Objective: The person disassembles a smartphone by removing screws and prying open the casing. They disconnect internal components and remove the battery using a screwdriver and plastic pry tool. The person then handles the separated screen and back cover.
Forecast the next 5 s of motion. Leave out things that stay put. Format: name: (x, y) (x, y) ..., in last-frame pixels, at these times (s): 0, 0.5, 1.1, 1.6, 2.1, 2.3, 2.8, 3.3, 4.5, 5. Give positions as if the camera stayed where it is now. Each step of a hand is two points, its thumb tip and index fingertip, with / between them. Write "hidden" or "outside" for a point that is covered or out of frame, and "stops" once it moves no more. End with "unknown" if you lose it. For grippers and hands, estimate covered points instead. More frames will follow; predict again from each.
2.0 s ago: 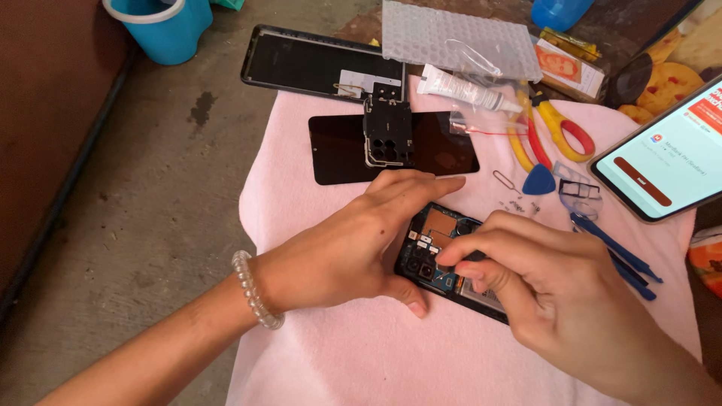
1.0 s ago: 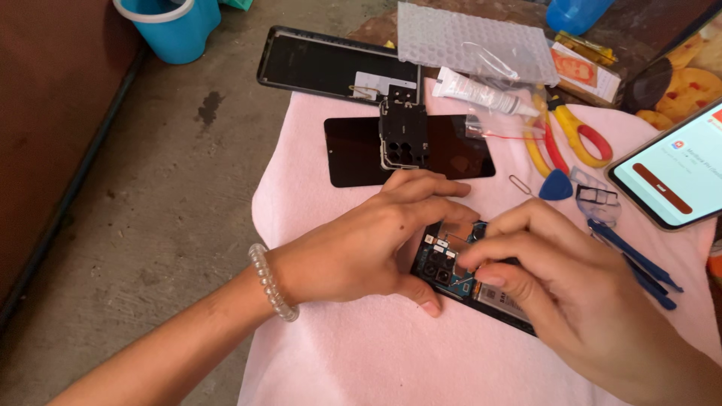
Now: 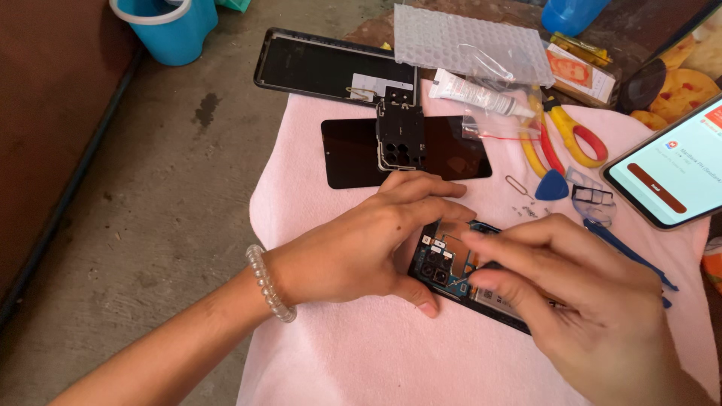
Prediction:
small black precision screwdriver: (483, 268) (483, 267) (479, 263) (477, 263) (481, 263) (483, 260) (497, 252) (561, 214) (630, 176) (585, 196)
left hand: (431, 321)/(469, 222) (429, 321)/(471, 220) (430, 323)/(471, 230) (430, 324)/(469, 236) (429, 322)/(466, 238) (429, 325)/(472, 234) (438, 311)/(457, 255) (440, 299)/(447, 291) (488, 154)/(507, 139) (477, 158)/(491, 150)
right hand: (484, 282)/(479, 230) (481, 285)/(483, 232) (494, 268)/(489, 230) (488, 275)/(489, 245) (492, 271)/(492, 227) (484, 274)/(486, 234) (520, 249)/(516, 207) (589, 211)/(595, 170) (650, 173)/(679, 132) (610, 192)/(623, 158)

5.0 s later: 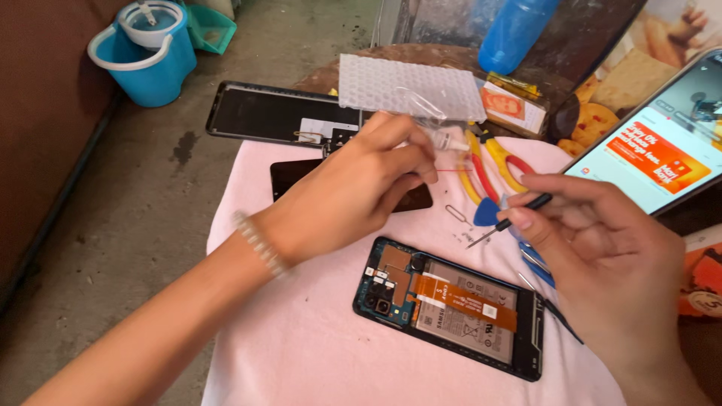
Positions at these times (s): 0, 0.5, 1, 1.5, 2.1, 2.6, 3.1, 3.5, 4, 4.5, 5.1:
small black precision screwdriver: (508, 221) (446, 248) (468, 242) (476, 237) (513, 233) (463, 258) (457, 252) (455, 253) stops
smartphone with lit screen playing a video: (654, 147) (654, 147) (654, 147) (654, 147) (654, 147) (654, 147) (654, 147) (654, 147) (654, 147) (673, 140) (661, 144)
left hand: (411, 192)/(422, 184) (382, 356)/(397, 224) (373, 341)/(400, 216) (358, 346)/(393, 200) (373, 334)/(400, 217) (455, 272)/(439, 258) (448, 271)/(434, 256) stops
right hand: (527, 216)/(534, 185) (464, 247)/(462, 217) (492, 240)/(494, 206) (499, 233)/(504, 202) (538, 227)/(547, 209) (523, 243)/(523, 218) (669, 203)/outside (649, 170)/outside (634, 193)/outside (641, 214)/(666, 183) (664, 198)/(654, 177)

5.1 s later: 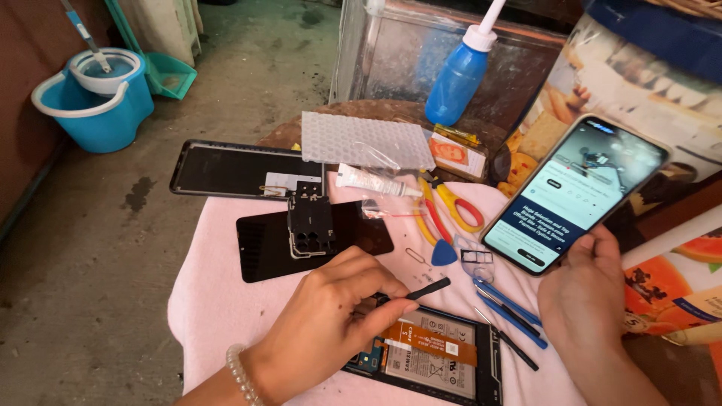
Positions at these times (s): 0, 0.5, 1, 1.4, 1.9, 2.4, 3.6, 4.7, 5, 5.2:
small black precision screwdriver: (413, 295) (410, 295) (417, 280) (436, 295) (443, 299) (454, 301) (508, 281) (487, 314) (481, 318) (481, 317)
left hand: (410, 311)/(396, 301) (408, 311)/(394, 301) (410, 295)/(399, 290) (426, 311)/(416, 298) (419, 317)/(417, 303) (408, 377)/(411, 307) (358, 366)/(397, 293) (368, 376)/(401, 308) (383, 385)/(395, 311) (388, 390)/(396, 311)
right hand: (585, 234)/(576, 216) (585, 235)/(572, 218) (503, 286)/(517, 233) (459, 300)/(456, 265) (473, 300)/(462, 283) (475, 303)/(473, 280) (525, 273)/(517, 250) (492, 308)/(486, 285) stops

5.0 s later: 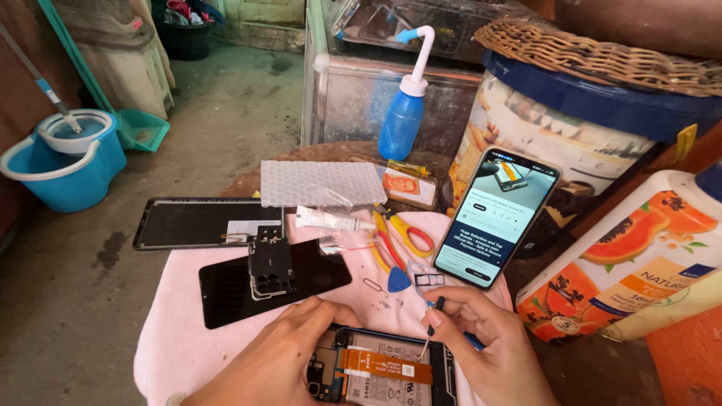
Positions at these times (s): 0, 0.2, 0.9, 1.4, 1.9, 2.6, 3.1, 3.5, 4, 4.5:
opened phone chassis with exposed battery: (379, 369) (379, 368) (378, 369) (377, 367) (368, 363) (366, 359) (366, 360) (364, 361) (357, 361) (363, 357)
small black precision screwdriver: (431, 328) (431, 327) (435, 312) hidden hidden hidden hidden hidden (368, 327) (354, 392)
left hand: (345, 401)/(352, 331) (349, 404)/(352, 331) outside/(347, 334) outside/(354, 322) outside/(324, 304) outside/(323, 288) outside/(321, 289) outside/(320, 296) outside/(325, 307) outside/(323, 312)
right hand: (435, 320)/(429, 299) (435, 318)/(429, 297) (430, 331)/(427, 310) outside/(407, 330) outside/(405, 324) outside/(404, 320) outside/(405, 322) outside/(397, 330) (384, 341)/(367, 330) (357, 397)/(369, 384)

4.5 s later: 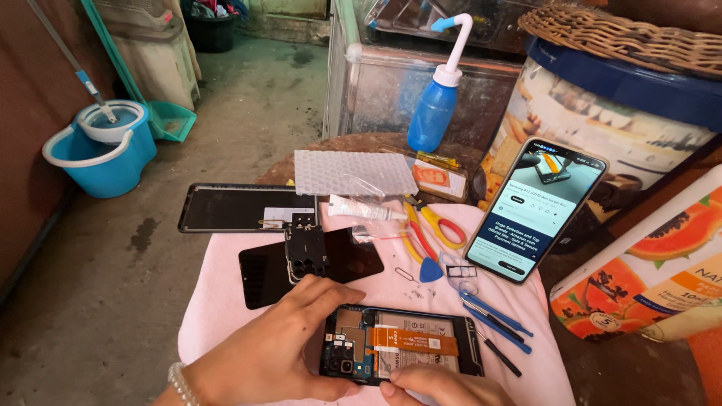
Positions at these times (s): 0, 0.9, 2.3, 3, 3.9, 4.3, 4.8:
small black precision screwdriver: (386, 381) (388, 370) (380, 384) (383, 388) (432, 286) stops
blue plastic pry tool: (496, 314) (496, 314) (496, 314) (496, 314) (489, 312) (487, 312) (496, 294)
left hand: (348, 395)/(360, 300) (358, 392)/(372, 310) (352, 391)/(362, 356) (357, 391)/(366, 354) (361, 375)/(358, 359) (369, 388)/(365, 356) (367, 388)/(364, 351)
right hand: (389, 386)/(401, 375) (404, 398)/(388, 368) (379, 387)/outside (380, 390)/(394, 393) (462, 304)/(455, 290) (497, 342)/(506, 328) (505, 315)/(512, 299)

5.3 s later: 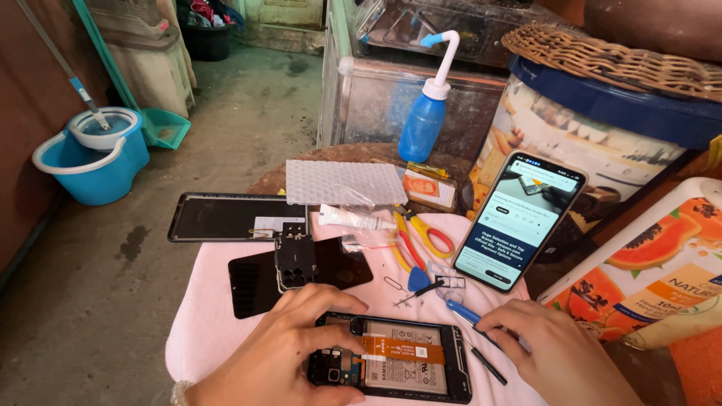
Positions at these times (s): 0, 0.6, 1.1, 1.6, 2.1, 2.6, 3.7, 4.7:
blue plastic pry tool: (472, 316) (394, 326) (375, 334) (370, 334) (384, 313) (424, 300) (368, 315) (378, 300)
left hand: (351, 401)/(354, 358) (353, 405)/(361, 322) (353, 400)/(359, 317) (354, 400)/(357, 319) stops
right hand: (492, 333)/(485, 323) (397, 331)/(393, 326) (371, 340)/(384, 324) (365, 338)/(383, 327) (384, 305)/(394, 308) (424, 296)/(424, 290) (361, 316)/(387, 304) (377, 292)/(381, 297)

